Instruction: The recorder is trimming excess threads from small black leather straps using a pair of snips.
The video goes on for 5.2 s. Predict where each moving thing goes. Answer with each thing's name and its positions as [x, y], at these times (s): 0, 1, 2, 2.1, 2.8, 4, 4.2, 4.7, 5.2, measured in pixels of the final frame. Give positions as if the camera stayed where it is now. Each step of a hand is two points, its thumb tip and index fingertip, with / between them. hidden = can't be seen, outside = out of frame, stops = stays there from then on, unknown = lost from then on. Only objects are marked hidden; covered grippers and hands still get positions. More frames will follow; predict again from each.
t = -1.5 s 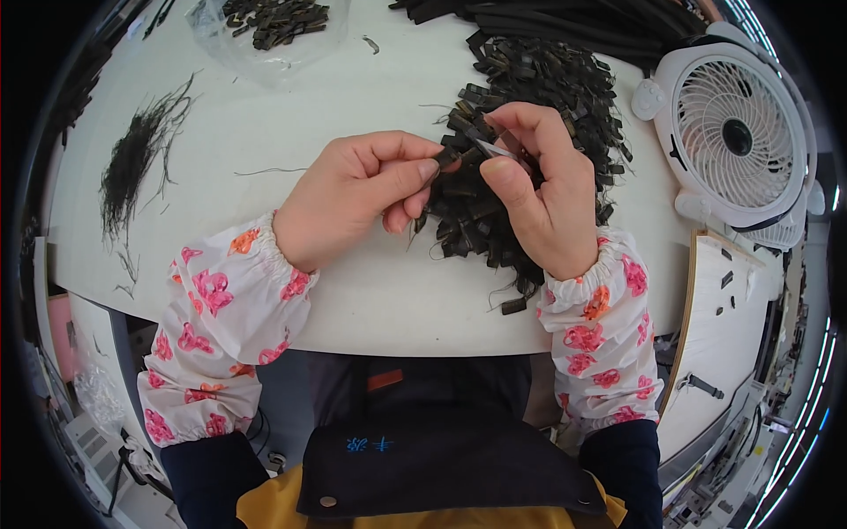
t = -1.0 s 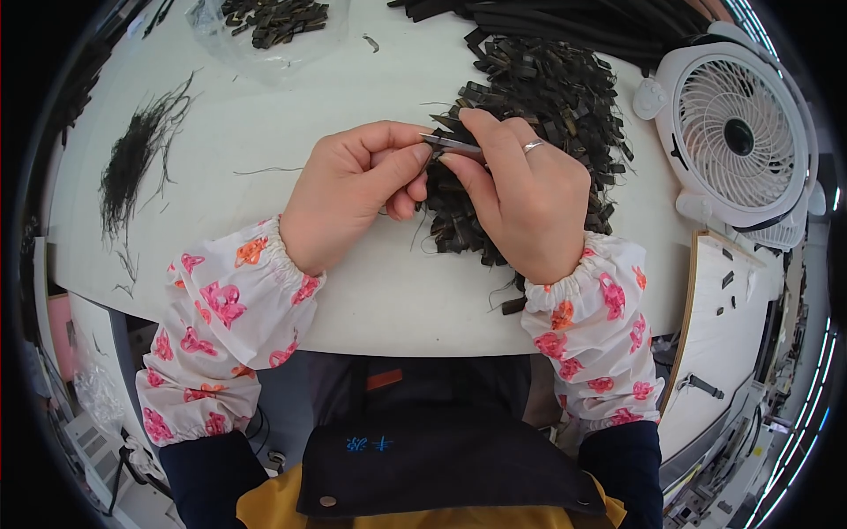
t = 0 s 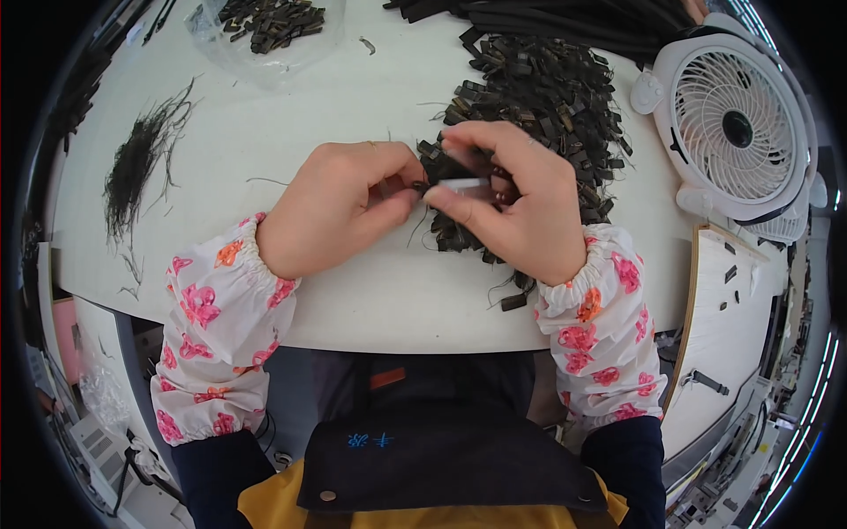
metal thread snips: [479, 185] [478, 204] [464, 156] [463, 157] [478, 211] [455, 148] [445, 140] [504, 127] [496, 166]
small black leather strap: [421, 188] [420, 198] [423, 146] [424, 148] [434, 198] [423, 139] [423, 140] hidden hidden
left hand: [404, 200]/[408, 185] [394, 198]/[393, 189] [405, 151]/[405, 157] [407, 153]/[407, 159] [419, 198]/[419, 203] [413, 146]/[412, 154] [414, 149]/[413, 155] [305, 62]/[307, 40] [376, 157]/[382, 145]
right hand: [440, 181]/[452, 141] [449, 186]/[451, 177] [456, 164]/[465, 125] [453, 166]/[464, 126] [449, 213]/[427, 176] [445, 159]/[458, 122] [448, 160]/[457, 131] [473, 136]/[496, 102] [468, 177]/[482, 151]

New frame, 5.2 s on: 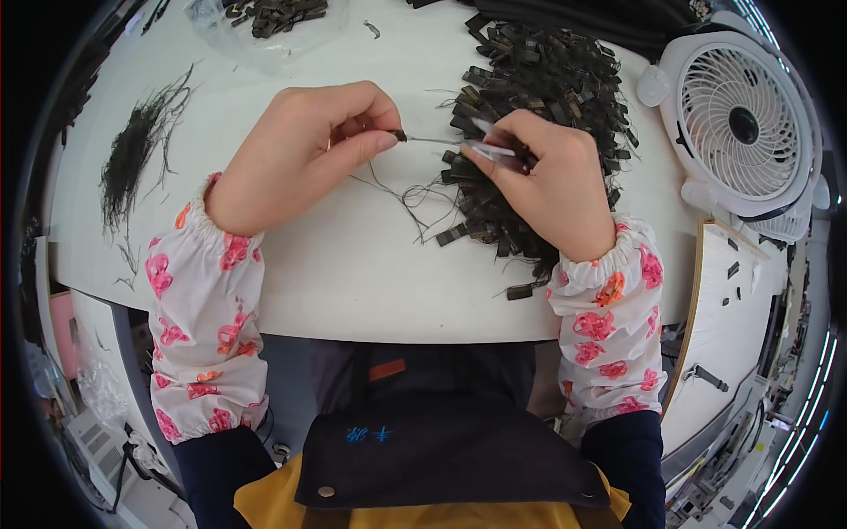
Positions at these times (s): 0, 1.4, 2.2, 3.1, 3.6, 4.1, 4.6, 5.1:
metal thread snips: [503, 152] [473, 132] [488, 177] [507, 116] [513, 131] [511, 137] [524, 129] [525, 135]
small black leather strap: [397, 135] [428, 109] [445, 160] [426, 107] hidden hidden hidden hidden
left hand: [381, 140]/[387, 128] [416, 113]/[419, 123] [435, 165]/[442, 173] [403, 111]/[417, 111] [445, 181]/[458, 165] [423, 162]/[434, 147] [401, 179]/[435, 165] [438, 200]/[444, 182]
right hand: [475, 163]/[490, 137] [464, 141]/[477, 98] [459, 178]/[455, 152] [475, 126]/[494, 101] [475, 136]/[496, 94] [499, 142]/[498, 125] [503, 131]/[507, 113] [494, 124]/[497, 109]

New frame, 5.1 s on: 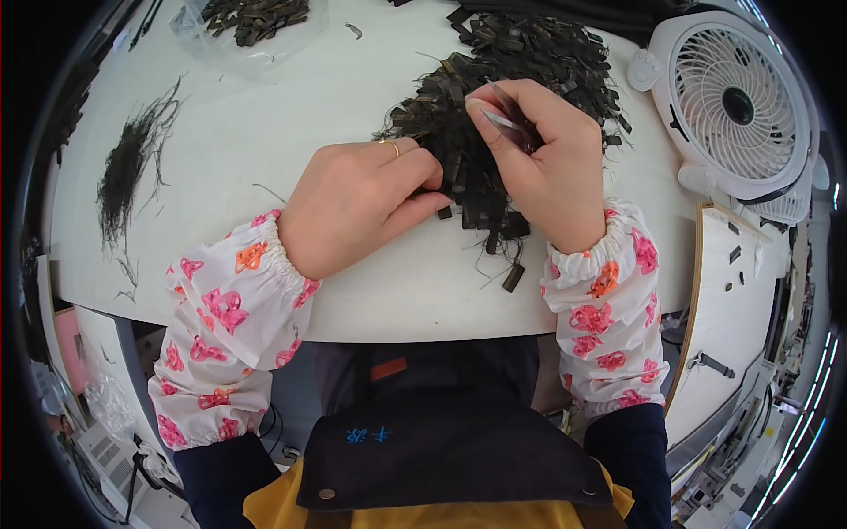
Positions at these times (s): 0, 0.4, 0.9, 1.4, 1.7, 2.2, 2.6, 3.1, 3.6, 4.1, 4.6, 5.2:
metal thread snips: [511, 126] [502, 146] [503, 149] [508, 149] [511, 153] [504, 151] [502, 153] [500, 161] [493, 163] [475, 166] [510, 129] [473, 175]
small black leather strap: hidden hidden [408, 141] [432, 149] [416, 147] [433, 138] [436, 143] [419, 147] [417, 148] [408, 149] [410, 151] [419, 152]
left hand: [426, 197]/[431, 178] [414, 180]/[421, 147] [372, 173]/[398, 152] [411, 169]/[423, 150] [394, 153]/[401, 140] [353, 130]/[368, 109] [426, 165]/[426, 146] [391, 157]/[395, 144] [384, 146]/[392, 145] [392, 143]/[393, 142] [383, 152]/[398, 142] [399, 154]/[404, 151]
right hand: [478, 117]/[480, 101] [445, 146]/[453, 110] [456, 152]/[458, 139] [459, 157]/[457, 136] [452, 140]/[460, 115] [469, 155]/[470, 136] [456, 152]/[460, 130] [451, 147]/[453, 114] [463, 142]/[454, 126] [443, 163]/[440, 134] [484, 122]/[475, 110] [442, 169]/[442, 155]

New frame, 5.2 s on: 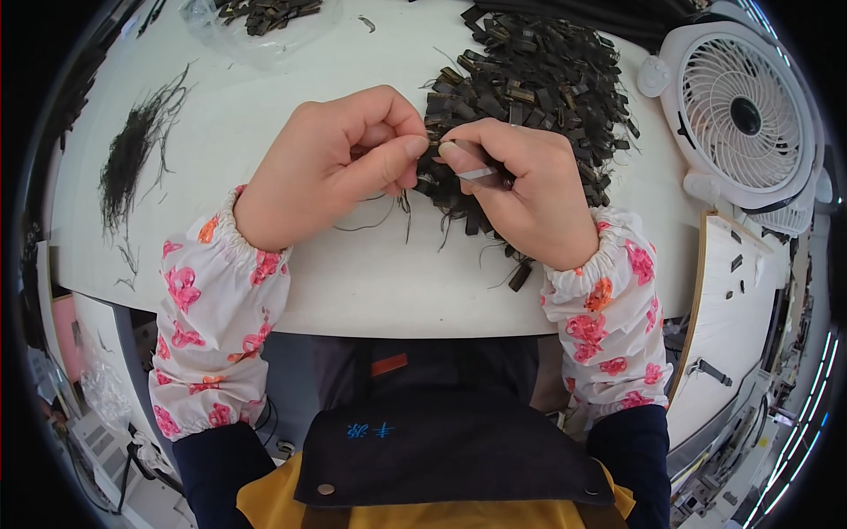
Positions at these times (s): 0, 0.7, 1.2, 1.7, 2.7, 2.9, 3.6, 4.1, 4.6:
metal thread snips: [484, 172] [494, 161] [492, 162] [498, 161] [486, 164] [494, 156] [486, 162] [475, 190] [480, 114]
small black leather strap: [431, 147] [423, 158] [425, 157] [435, 154] [429, 99] [428, 117] [425, 107] [428, 100] [429, 100]
left hand: [412, 148]/[416, 145] [367, 121]/[379, 102] [363, 102]/[377, 80] [395, 145]/[402, 121] [410, 107]/[419, 102] [399, 121]/[406, 112] [408, 109]/[420, 107] [418, 100]/[428, 98] [424, 104]/[430, 104]
right hand: [453, 164]/[455, 150] [453, 164]/[452, 154] [456, 158]/[458, 151] [452, 151]/[455, 146] [449, 167]/[453, 141] [451, 159]/[456, 129] [476, 147]/[471, 133] [452, 164]/[464, 146] [471, 125]/[490, 92]

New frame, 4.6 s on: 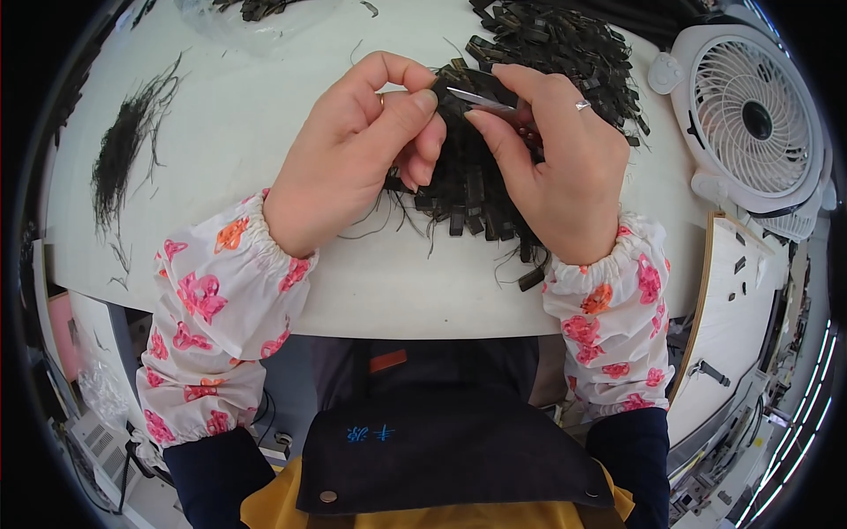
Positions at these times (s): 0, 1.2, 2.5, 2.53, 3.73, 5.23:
metal thread snips: [492, 104] [538, 95] [547, 106] [541, 109] [480, 160] [516, 130]
small black leather strap: [438, 87] [454, 106] [468, 104] [468, 111] [431, 130] [448, 128]
left hand: [432, 92]/[438, 91] [440, 104]/[452, 113] [420, 99]/[417, 85] [436, 112]/[432, 98] [419, 130]/[431, 108] [428, 140]/[424, 132]
right hand: [482, 115]/[505, 81] [481, 113]/[505, 77] [489, 94]/[489, 94] [483, 99]/[485, 97] [438, 171]/[451, 132] [481, 134]/[479, 108]

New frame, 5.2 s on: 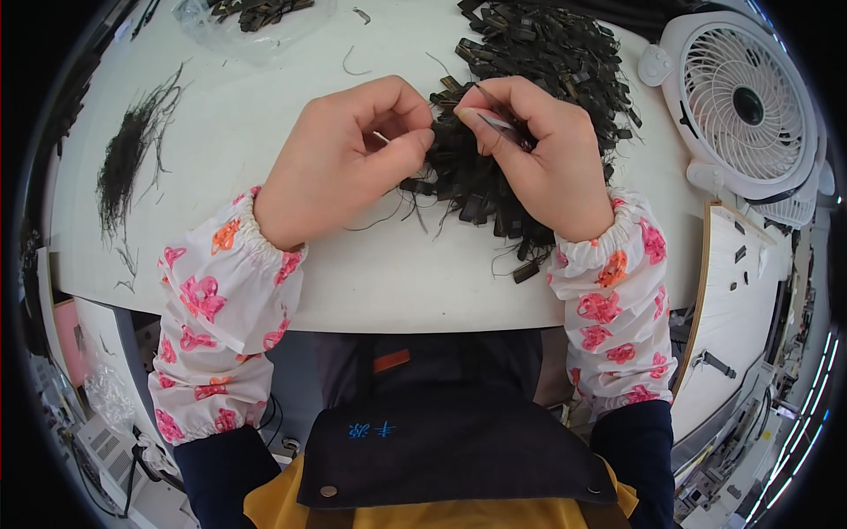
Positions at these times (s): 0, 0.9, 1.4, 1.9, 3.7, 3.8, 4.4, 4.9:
metal thread snips: [506, 127] [481, 148] [491, 140] [486, 153] [466, 104] [466, 105] [502, 99] [487, 128]
small black leather strap: [441, 128] [411, 91] [403, 76] [418, 68] [433, 89] [435, 92] hidden hidden
left hand: [422, 140]/[418, 133] [396, 107]/[398, 97] [386, 86]/[395, 77] [405, 74]/[416, 72] [420, 101]/[432, 109] [423, 103]/[434, 110] [261, 2]/outside [397, 155]/[406, 138]
right hand: [472, 132]/[469, 107] [464, 144]/[459, 127] [484, 130]/[479, 118] [444, 141]/[461, 113] [464, 116]/[470, 77] [462, 116]/[467, 79] [464, 107]/[495, 65] [472, 132]/[479, 101]

